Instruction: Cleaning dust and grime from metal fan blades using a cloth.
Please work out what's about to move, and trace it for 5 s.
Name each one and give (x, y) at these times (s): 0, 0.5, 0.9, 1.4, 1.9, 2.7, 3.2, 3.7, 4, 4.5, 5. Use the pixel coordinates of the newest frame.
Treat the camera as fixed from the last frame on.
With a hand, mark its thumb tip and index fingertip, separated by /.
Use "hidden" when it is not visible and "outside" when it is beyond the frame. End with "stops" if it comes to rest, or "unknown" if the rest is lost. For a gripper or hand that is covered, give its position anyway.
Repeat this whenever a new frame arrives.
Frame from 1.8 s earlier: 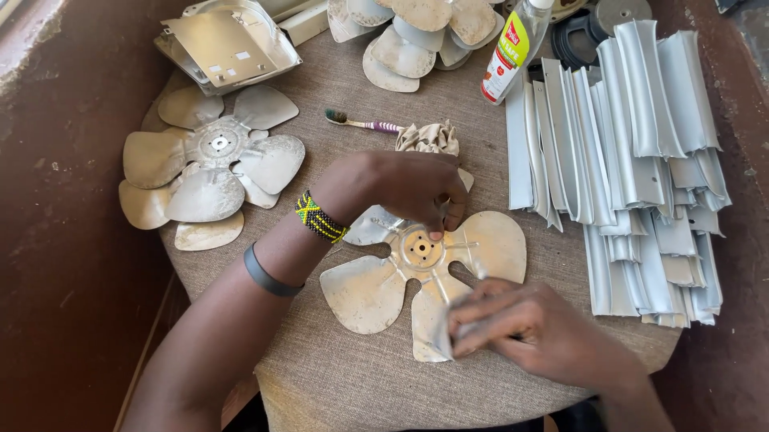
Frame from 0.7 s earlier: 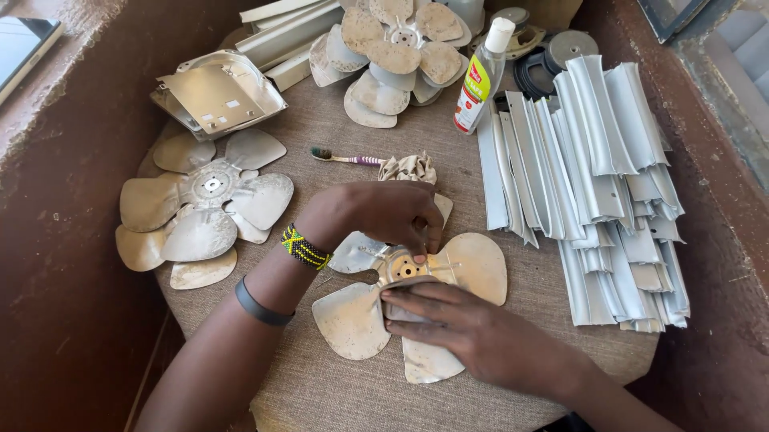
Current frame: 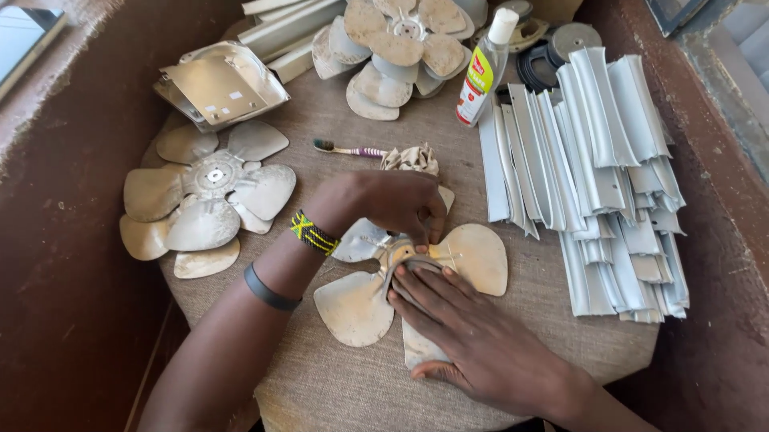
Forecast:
five-blade metal fan: (408, 259) (408, 262) (409, 265) (410, 263) (410, 259) (411, 260) (411, 265) (411, 267) (435, 240) (425, 249) (412, 233)
grey cleaning cloth: (417, 276) (423, 281) (434, 296) (437, 300) (421, 279) (414, 282) (440, 327) (462, 312) (526, 325) (455, 259) (445, 251)
left hand: (422, 254)/(430, 246) (419, 253)/(429, 246) (420, 251)/(429, 247) (419, 253)/(430, 248) (422, 255)/(430, 247) (419, 254)/(428, 247) (424, 255)/(429, 248) (446, 267)/(428, 245) (478, 210)/(438, 208) (462, 206)/(456, 192) (437, 203)/(444, 165)
right hand: (410, 380)/(390, 299) (411, 404)/(404, 305) (419, 421)/(411, 318) (416, 423)/(414, 324) (392, 396)/(399, 300) (383, 400)/(389, 300) (500, 388)/(427, 345) (524, 388)/(448, 330) (560, 430)/(530, 327) (506, 316)/(436, 258) (500, 327)/(424, 267)

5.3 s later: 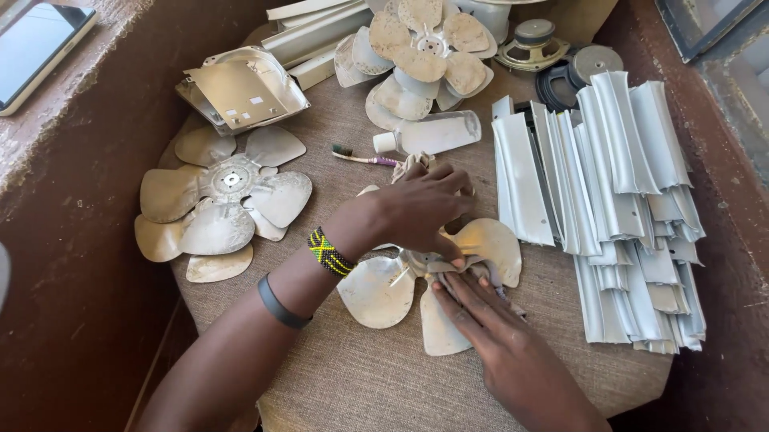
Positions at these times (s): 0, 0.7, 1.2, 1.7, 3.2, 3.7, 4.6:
five-blade metal fan: (430, 256) (408, 271) (432, 255) stops
grey cleaning cloth: (475, 276) (434, 296) (439, 285) (473, 273) (522, 319) (525, 299) (528, 293)
left hand: (456, 263)/(472, 222) (427, 280)/(435, 248) (448, 246)/(439, 233) (435, 265)/(441, 232) stops
right hand: (496, 342)/(434, 289) (479, 367)/(415, 310) (497, 358)/(424, 304) (524, 338)/(467, 284) (534, 359)/(503, 317) (539, 339)/(503, 291) (547, 340)/(502, 293)

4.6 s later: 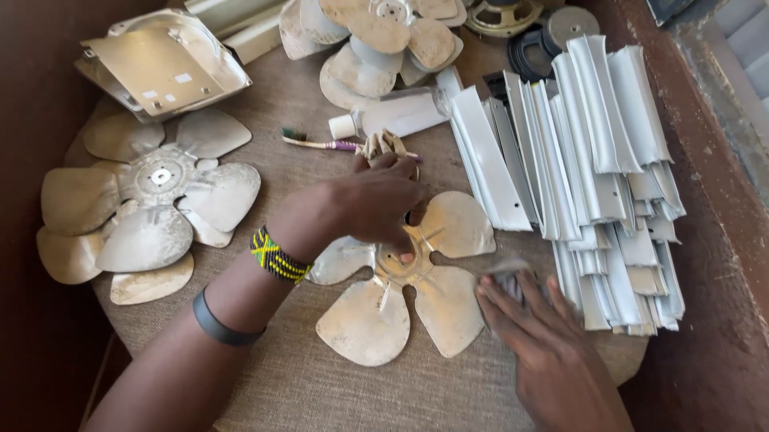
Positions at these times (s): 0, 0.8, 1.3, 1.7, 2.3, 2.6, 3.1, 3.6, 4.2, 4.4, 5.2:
grey cleaning cloth: (507, 288) (493, 274) (494, 275) (500, 298) (383, 307) (382, 303) (388, 304) (433, 299) (509, 337) (492, 328) (422, 294)
left hand: (408, 263)/(412, 224) (410, 259)/(415, 221) (409, 261)/(415, 223) (410, 261)/(414, 223) (416, 264)/(414, 225) (417, 262)/(413, 224) (417, 263)/(417, 222) (414, 263)/(416, 224) (427, 241)/(385, 220) (416, 261)/(382, 229) (407, 256)/(398, 227)
right hand: (528, 336)/(480, 290) (507, 285)/(475, 276) (510, 291)/(477, 268) (507, 327)/(471, 295) (390, 312)/(383, 281) (385, 325)/(382, 293) (385, 321)/(378, 294) (419, 301)/(414, 268) (522, 329)/(522, 286) (498, 315)/(504, 279) (411, 297)/(404, 267)

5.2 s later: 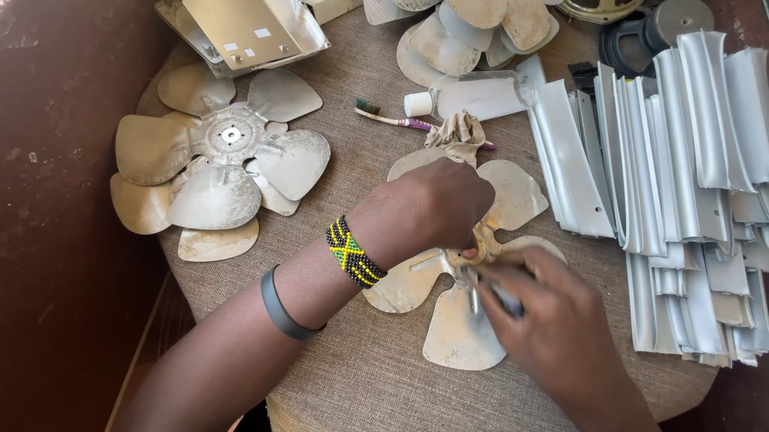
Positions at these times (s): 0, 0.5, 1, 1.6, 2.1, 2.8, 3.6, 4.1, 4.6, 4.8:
grey cleaning cloth: (493, 292) (488, 303) (542, 317) (487, 286) (470, 281) (472, 303) (465, 337) (458, 319) (500, 347) (493, 348)
right hand: (479, 293)/(475, 261) (476, 298)/(473, 276) (527, 314)/(521, 287) (450, 317)/(452, 294) (441, 314)/(440, 289) (443, 328)/(435, 315) (450, 372)/(428, 358) (433, 356)/(423, 334) (472, 363)/(458, 343) (484, 371)/(456, 357)

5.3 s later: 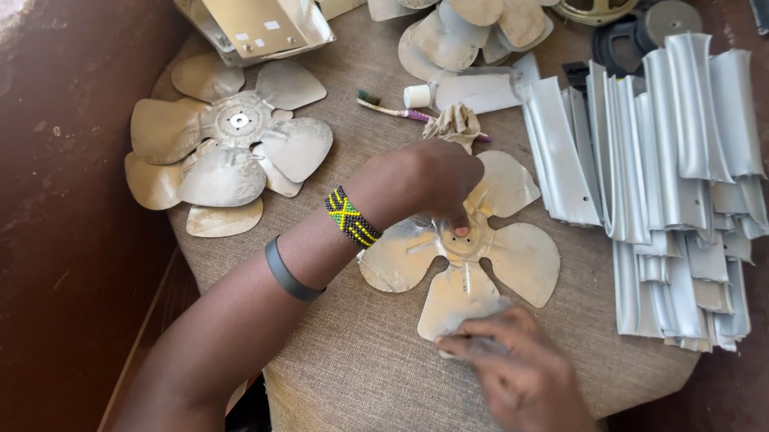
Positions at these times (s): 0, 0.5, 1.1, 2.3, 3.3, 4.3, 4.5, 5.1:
grey cleaning cloth: (478, 326) (541, 314) (519, 317) (525, 322) (508, 358) (504, 345) (507, 347) (512, 348)
right hand: (478, 342)/(452, 329) (524, 327)/(524, 292) (503, 319)/(505, 289) (499, 307)/(509, 281) (489, 353)/(486, 334) (494, 333)/(497, 334) stops

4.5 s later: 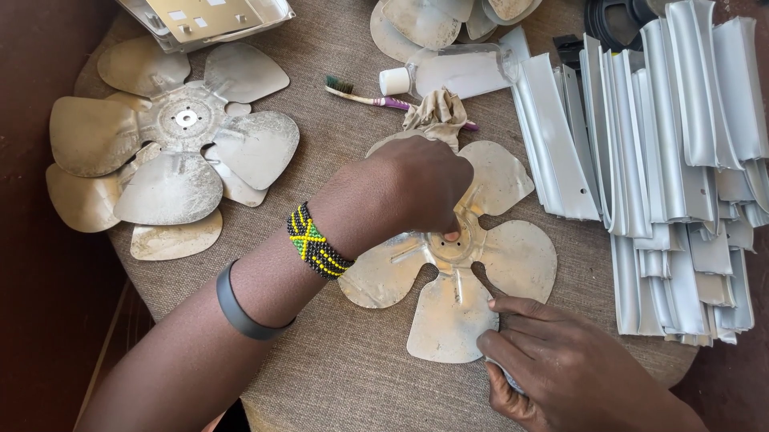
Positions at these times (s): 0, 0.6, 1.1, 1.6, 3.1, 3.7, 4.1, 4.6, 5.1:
grey cleaning cloth: (505, 372) (510, 372) (515, 373) (516, 370) (548, 283) (475, 277) (463, 275) (491, 299) (509, 337)
right hand: (492, 355)/(494, 356) (494, 355)/(495, 354) (496, 359)/(494, 357) (497, 358)/(489, 346) (529, 309)/(521, 289) (452, 307)/(453, 273) (411, 345)/(419, 284) (468, 361)/(469, 323) (525, 327)/(529, 268)

